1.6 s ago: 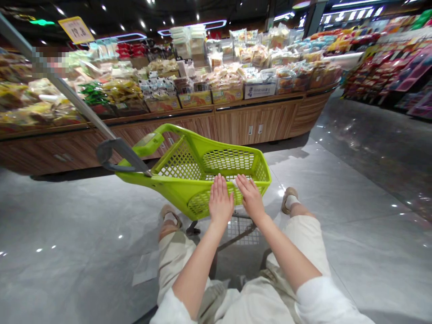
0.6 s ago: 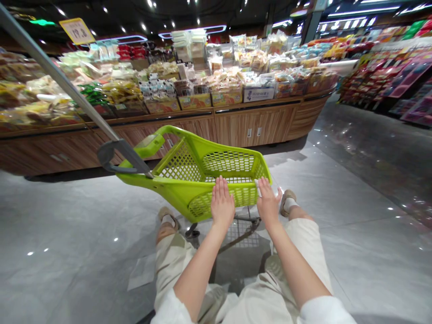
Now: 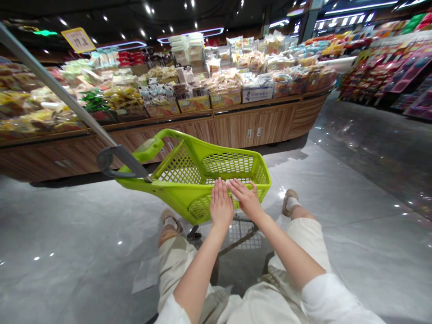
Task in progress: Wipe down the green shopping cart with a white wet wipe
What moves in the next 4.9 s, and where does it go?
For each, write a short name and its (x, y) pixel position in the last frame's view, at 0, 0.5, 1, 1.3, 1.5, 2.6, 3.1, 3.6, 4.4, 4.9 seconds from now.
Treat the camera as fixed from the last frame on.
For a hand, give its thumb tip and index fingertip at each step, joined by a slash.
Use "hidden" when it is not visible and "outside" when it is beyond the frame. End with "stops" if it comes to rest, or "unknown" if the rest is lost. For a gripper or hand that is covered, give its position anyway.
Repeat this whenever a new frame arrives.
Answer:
white wet wipe: (229, 184) (254, 189) (264, 183) (230, 186) (238, 186) (234, 185) (264, 183) (250, 187) (266, 184) (246, 188)
right hand: (241, 196)/(227, 184) (258, 198)/(250, 180) (272, 198)/(261, 179) (239, 196)/(230, 181) (249, 199)/(236, 182) (239, 195)/(231, 181) (272, 198)/(263, 180) (263, 199)/(250, 182) (274, 199)/(266, 181) (258, 201)/(246, 184)

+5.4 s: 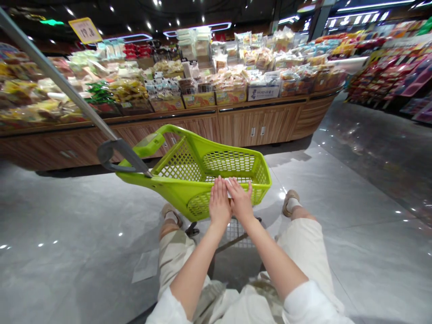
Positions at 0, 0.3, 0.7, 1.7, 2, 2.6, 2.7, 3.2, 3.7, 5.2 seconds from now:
white wet wipe: (227, 183) (267, 185) (231, 187) (258, 184) (256, 185) (251, 186) (266, 188) (235, 186) (272, 181) (227, 185)
right hand: (234, 196)/(223, 181) (271, 200)/(263, 182) (239, 198)/(227, 182) (262, 185)/(258, 181) (258, 194)/(255, 180) (261, 199)/(249, 184) (272, 199)/(263, 183) (242, 196)/(231, 183) (278, 190)/(272, 175) (234, 197)/(223, 182)

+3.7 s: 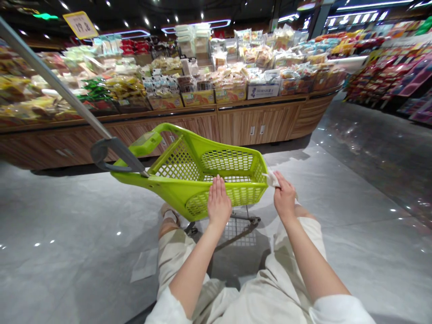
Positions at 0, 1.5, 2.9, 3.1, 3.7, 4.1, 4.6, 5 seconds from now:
white wet wipe: (272, 179) (226, 183) (238, 188) (268, 187) (257, 189) (226, 186) (246, 187) (255, 188)
right hand: (277, 188)/(271, 173) (234, 196)/(223, 181) (247, 199)/(234, 182) (273, 198)/(264, 180) (264, 198)/(253, 181) (232, 196)/(220, 181) (250, 195)/(242, 178) (263, 198)/(253, 180)

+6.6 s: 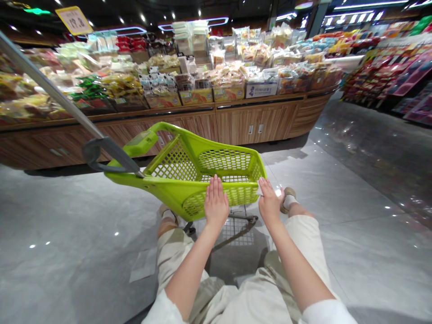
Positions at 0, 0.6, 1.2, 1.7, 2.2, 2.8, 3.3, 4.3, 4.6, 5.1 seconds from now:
green shopping cart: (197, 175) (197, 175) (197, 176) (197, 176) (203, 173) (212, 159) (213, 158) stops
white wet wipe: (260, 187) (264, 186) (260, 186) (231, 188) (265, 186) (217, 205) (251, 183) (223, 191) (252, 180) (247, 181)
left hand: (224, 194)/(219, 178) (223, 194)/(219, 178) (223, 194)/(218, 178) (223, 195)/(218, 178) (225, 193)/(220, 177) (203, 178)/(202, 170) (209, 194)/(209, 181) (221, 206)/(219, 189) (223, 206)/(221, 189) unknown
right hand: (265, 197)/(257, 179) (268, 199)/(260, 179) (267, 199)/(258, 180) (238, 198)/(226, 181) (274, 197)/(262, 184) (226, 212)/(213, 198) (261, 192)/(249, 177) (234, 203)/(219, 189) (258, 191)/(250, 174) (257, 191)/(244, 177)

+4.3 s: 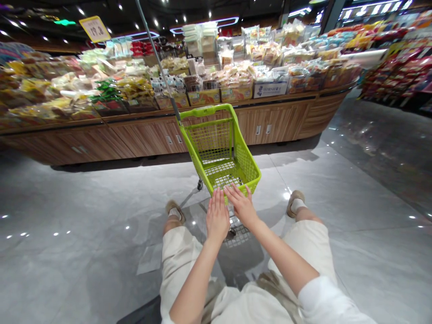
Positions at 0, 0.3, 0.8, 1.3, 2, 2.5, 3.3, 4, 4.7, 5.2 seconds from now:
white wet wipe: (227, 192) (256, 182) (252, 183) (231, 191) (239, 188) (229, 191) (236, 188) (245, 186) (256, 182) (232, 191)
right hand: (237, 205)/(223, 190) (263, 193)/(255, 176) (262, 194)/(249, 178) (244, 203)/(229, 189) (252, 200)/(237, 186) (239, 203)/(225, 188) (249, 200)/(234, 187) (258, 197)/(242, 182) (266, 193)/(251, 178) (246, 204)/(230, 191)

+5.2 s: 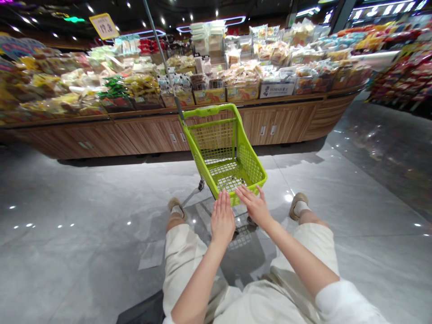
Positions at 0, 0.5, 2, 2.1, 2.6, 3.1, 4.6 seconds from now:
white wet wipe: (238, 191) (231, 193) (257, 183) (264, 178) (251, 185) (233, 190) (259, 179)
right hand: (251, 204)/(235, 190) (241, 207)/(227, 191) (267, 194)/(254, 178) (272, 191)/(261, 174) (264, 197)/(249, 182) (243, 205)/(230, 190) (266, 192)/(256, 175)

